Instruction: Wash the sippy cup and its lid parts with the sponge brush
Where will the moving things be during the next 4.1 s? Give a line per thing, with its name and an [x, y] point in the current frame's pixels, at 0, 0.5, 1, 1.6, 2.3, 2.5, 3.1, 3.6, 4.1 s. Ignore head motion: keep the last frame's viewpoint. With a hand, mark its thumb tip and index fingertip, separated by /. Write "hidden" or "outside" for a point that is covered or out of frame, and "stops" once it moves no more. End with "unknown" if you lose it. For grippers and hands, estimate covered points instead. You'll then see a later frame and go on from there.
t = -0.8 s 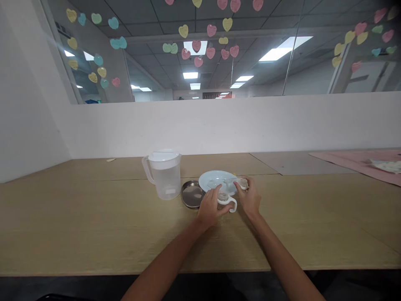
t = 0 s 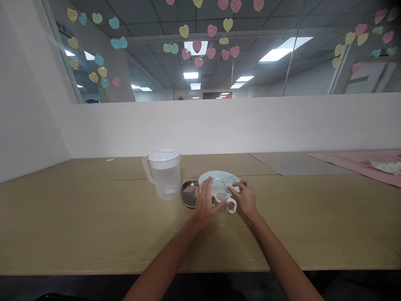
translucent plastic pitcher: [165, 175] [165, 172] [180, 168] [187, 171] [187, 171] [188, 172] [189, 172] [190, 168] [194, 173]
left hand: [225, 201]/[213, 179] [177, 179]/[150, 178] [185, 181]/[165, 170] [189, 185]/[177, 170] [191, 185]/[181, 170] [191, 185]/[183, 170] [192, 186]/[183, 170] [193, 188]/[172, 170] [192, 189]/[176, 172]
right hand: [230, 186]/[232, 186] [228, 187]/[228, 188] [231, 193]/[233, 204] stops

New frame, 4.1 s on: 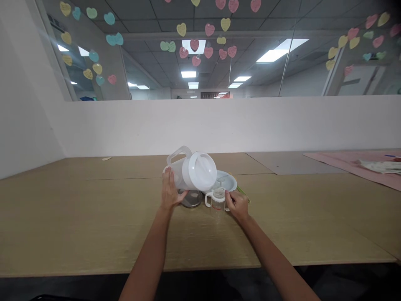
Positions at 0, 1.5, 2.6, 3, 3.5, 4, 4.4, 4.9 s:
translucent plastic pitcher: [191, 172] [194, 175] [162, 171] stops
yellow sponge brush with green handle: [241, 192] [241, 192] [241, 192] [240, 188] [238, 186] [242, 177] [255, 172] [221, 181]
left hand: [189, 188]/[173, 171] [190, 190]/[178, 172] [175, 180]/[148, 177] [176, 178]/[147, 176] [216, 176]/[221, 177] unknown
right hand: [227, 193]/[230, 204] [227, 193]/[230, 204] [228, 193]/[230, 203] [241, 189]/[245, 185] [240, 196]/[241, 188] [245, 189]/[244, 184] [253, 188]/[254, 183] [235, 192]/[232, 188]

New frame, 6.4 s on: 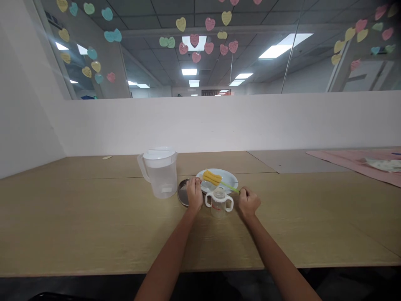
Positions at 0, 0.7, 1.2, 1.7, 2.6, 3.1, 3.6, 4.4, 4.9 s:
yellow sponge brush with green handle: [222, 183] [219, 184] [228, 178] [225, 181] [224, 181] [230, 175] [225, 182] [230, 183] [230, 184]
clear spout with straw: [199, 180] [195, 174] [182, 173] [188, 184] [186, 187] stops
clear plastic cup cap: hidden hidden hidden hidden [202, 185] [202, 181] [204, 181] [209, 181] [209, 183]
left hand: [196, 179]/[202, 183] [196, 177]/[198, 178] [182, 175]/[186, 176] [188, 187]/[189, 180] [207, 187]/[206, 188] [205, 186]/[201, 179] [207, 186]/[207, 176] [212, 187]/[210, 174] [212, 188]/[211, 175]
right hand: [245, 190]/[241, 194] [233, 184]/[235, 188] [241, 181]/[244, 184] [234, 184]/[236, 185] [236, 182]/[236, 185] [246, 180]/[245, 181] [241, 181]/[240, 182] [245, 179]/[241, 184] [246, 179]/[245, 186]

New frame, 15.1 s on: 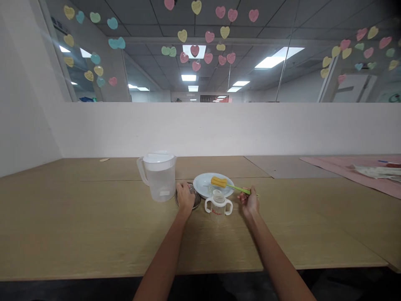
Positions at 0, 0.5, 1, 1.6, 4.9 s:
left hand: [191, 192]/[190, 187] [199, 187]/[201, 186] [208, 191]/[209, 193] [209, 192]/[209, 191] [211, 189]/[213, 185]
right hand: [252, 184]/[246, 190] [244, 183]/[237, 188] [243, 183]/[235, 188] [246, 183]/[238, 190] [240, 184]/[239, 190]

